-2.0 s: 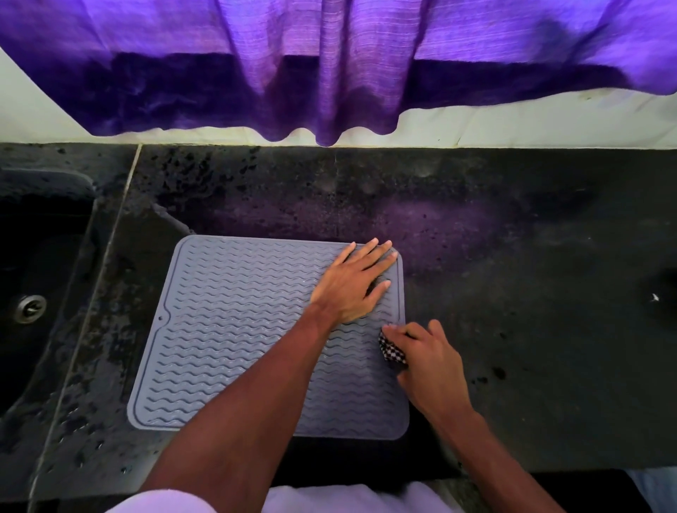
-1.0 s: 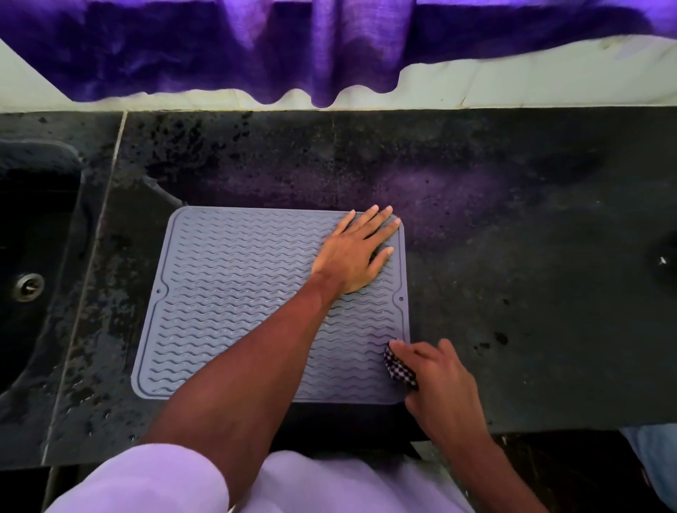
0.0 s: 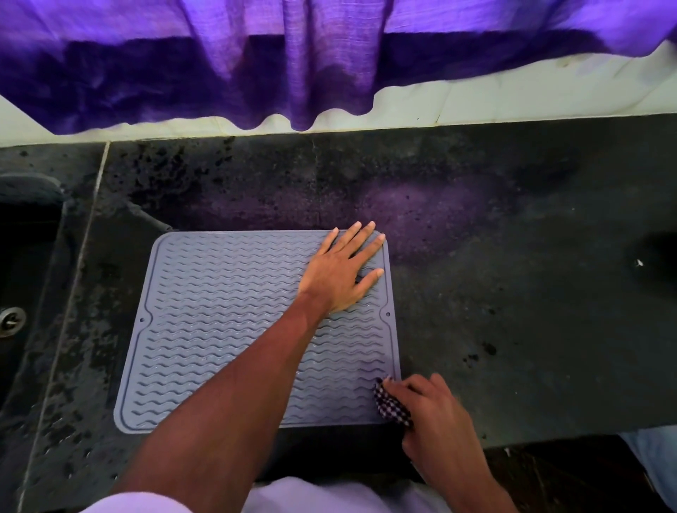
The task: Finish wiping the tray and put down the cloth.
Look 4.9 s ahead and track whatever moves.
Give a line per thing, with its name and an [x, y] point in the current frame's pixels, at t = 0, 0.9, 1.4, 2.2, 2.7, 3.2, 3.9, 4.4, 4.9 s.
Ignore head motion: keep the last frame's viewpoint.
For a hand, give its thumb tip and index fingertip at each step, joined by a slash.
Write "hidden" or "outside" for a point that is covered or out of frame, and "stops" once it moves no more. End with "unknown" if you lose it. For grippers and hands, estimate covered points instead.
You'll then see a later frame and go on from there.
black and white checkered cloth: [391, 404] [375, 249] [382, 316] [382, 344] [410, 354] [182, 245] [260, 246] [299, 238] [228, 257]
left hand: [377, 268]/[378, 232] [345, 262]/[364, 235] [345, 265]/[365, 233] [348, 264]/[364, 235] [321, 271]/[327, 251] [185, 316]/[171, 286] [190, 317]/[163, 287] [186, 316]/[167, 286] [188, 315]/[173, 284]
right hand: [415, 447]/[383, 395] [387, 252]/[374, 239] [399, 331]/[376, 298] [402, 379]/[379, 334] [398, 377]/[382, 347] [208, 250]/[180, 227] [280, 272]/[260, 236] [317, 262]/[300, 226] [252, 268]/[223, 246]

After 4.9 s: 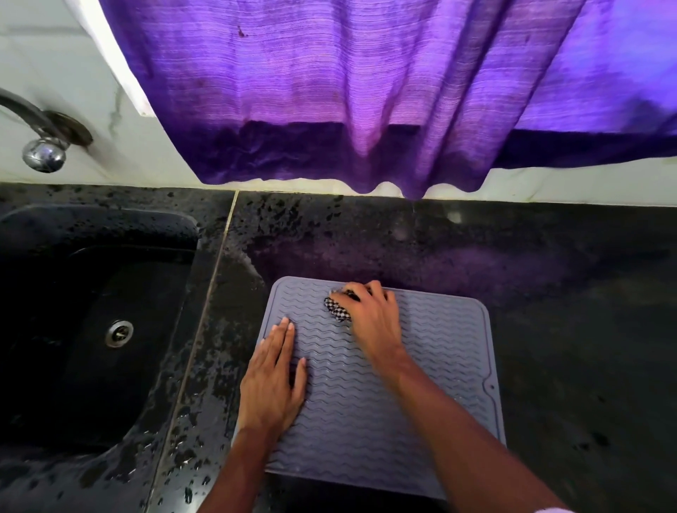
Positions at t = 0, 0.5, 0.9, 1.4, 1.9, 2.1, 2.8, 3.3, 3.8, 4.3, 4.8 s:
black and white checkered cloth: [338, 307] [461, 322] [391, 305] [328, 310] [454, 323] [451, 320] [313, 316] [468, 341] [315, 320] [409, 332] [446, 324]
left hand: [303, 358]/[288, 325] [302, 358]/[288, 326] [307, 358]/[287, 325] [320, 363]/[288, 322] [319, 364]/[287, 322] [320, 362]/[286, 322] [317, 359]/[285, 321] stops
right hand: [359, 319]/[336, 296] [480, 349]/[460, 311] [409, 328]/[389, 289] [349, 322]/[323, 296] [466, 348]/[450, 313] [468, 344]/[448, 306] [330, 318]/[305, 298] [487, 372]/[465, 331] [333, 320]/[312, 304] [430, 359]/[411, 323] [457, 334]/[447, 322]

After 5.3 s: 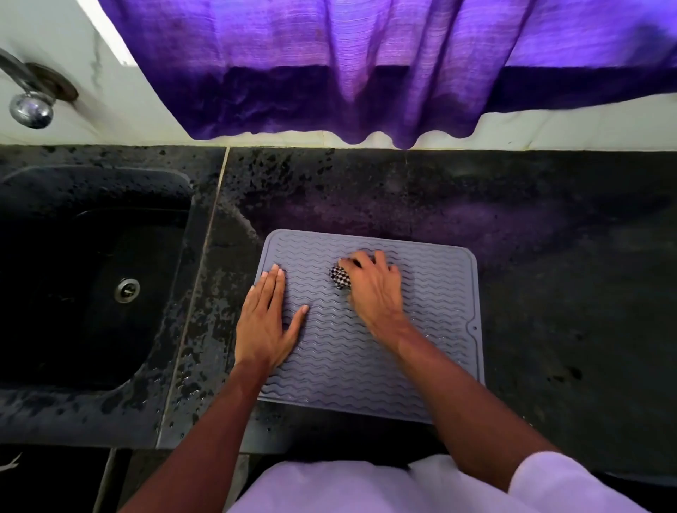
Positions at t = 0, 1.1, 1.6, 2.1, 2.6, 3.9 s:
black and white checkered cloth: [341, 276] [385, 281] [473, 277] [469, 317] [473, 377] [472, 286]
right hand: [358, 290]/[345, 262] [399, 299]/[389, 265] [482, 286]/[470, 271] [480, 336]/[473, 303] [493, 429]/[478, 377] [478, 297]/[466, 268]

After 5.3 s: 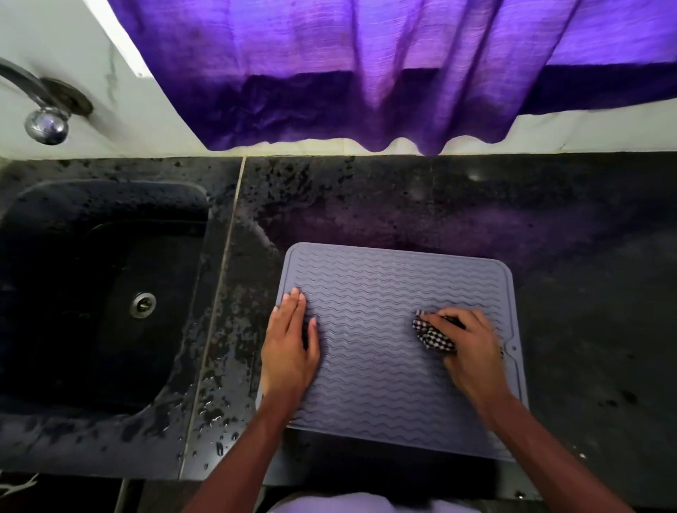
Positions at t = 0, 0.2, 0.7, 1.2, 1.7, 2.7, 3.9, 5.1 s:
black and white checkered cloth: [434, 334] [395, 329] [311, 324] [393, 342] [303, 342] [411, 359] [502, 389] [569, 391]
left hand: [310, 319]/[298, 297] [310, 319]/[300, 296] [288, 332]/[293, 294] [331, 288]/[344, 260] [332, 284]/[348, 258] [331, 300]/[326, 270] [334, 315]/[330, 288] [349, 328]/[335, 294]
right hand: [452, 354]/[430, 316] [411, 347]/[389, 309] [325, 341]/[303, 304] [414, 370]/[391, 325] [308, 345]/[292, 326] [434, 378]/[411, 342] [523, 402]/[503, 372] [563, 394]/[557, 363]

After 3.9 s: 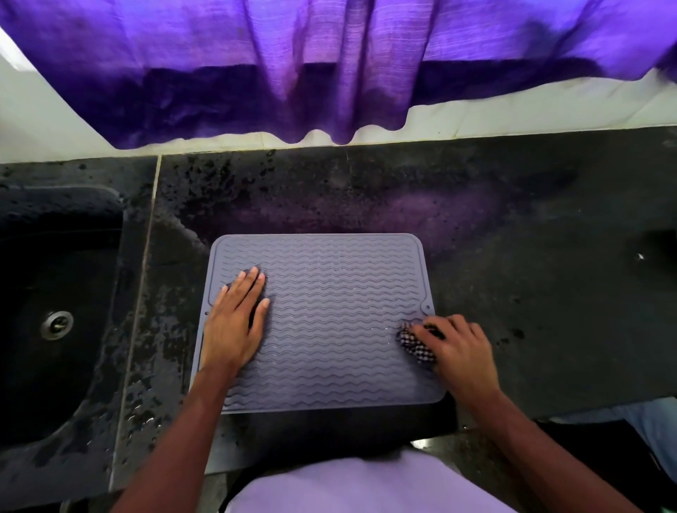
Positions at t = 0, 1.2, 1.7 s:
black and white checkered cloth: [418, 343] [468, 333] [469, 276]
left hand: [263, 300]/[258, 275] [279, 309]/[264, 280] [281, 308]/[265, 283]
right hand: [435, 350]/[418, 328] [464, 337]/[457, 311] [470, 288]/[478, 262]

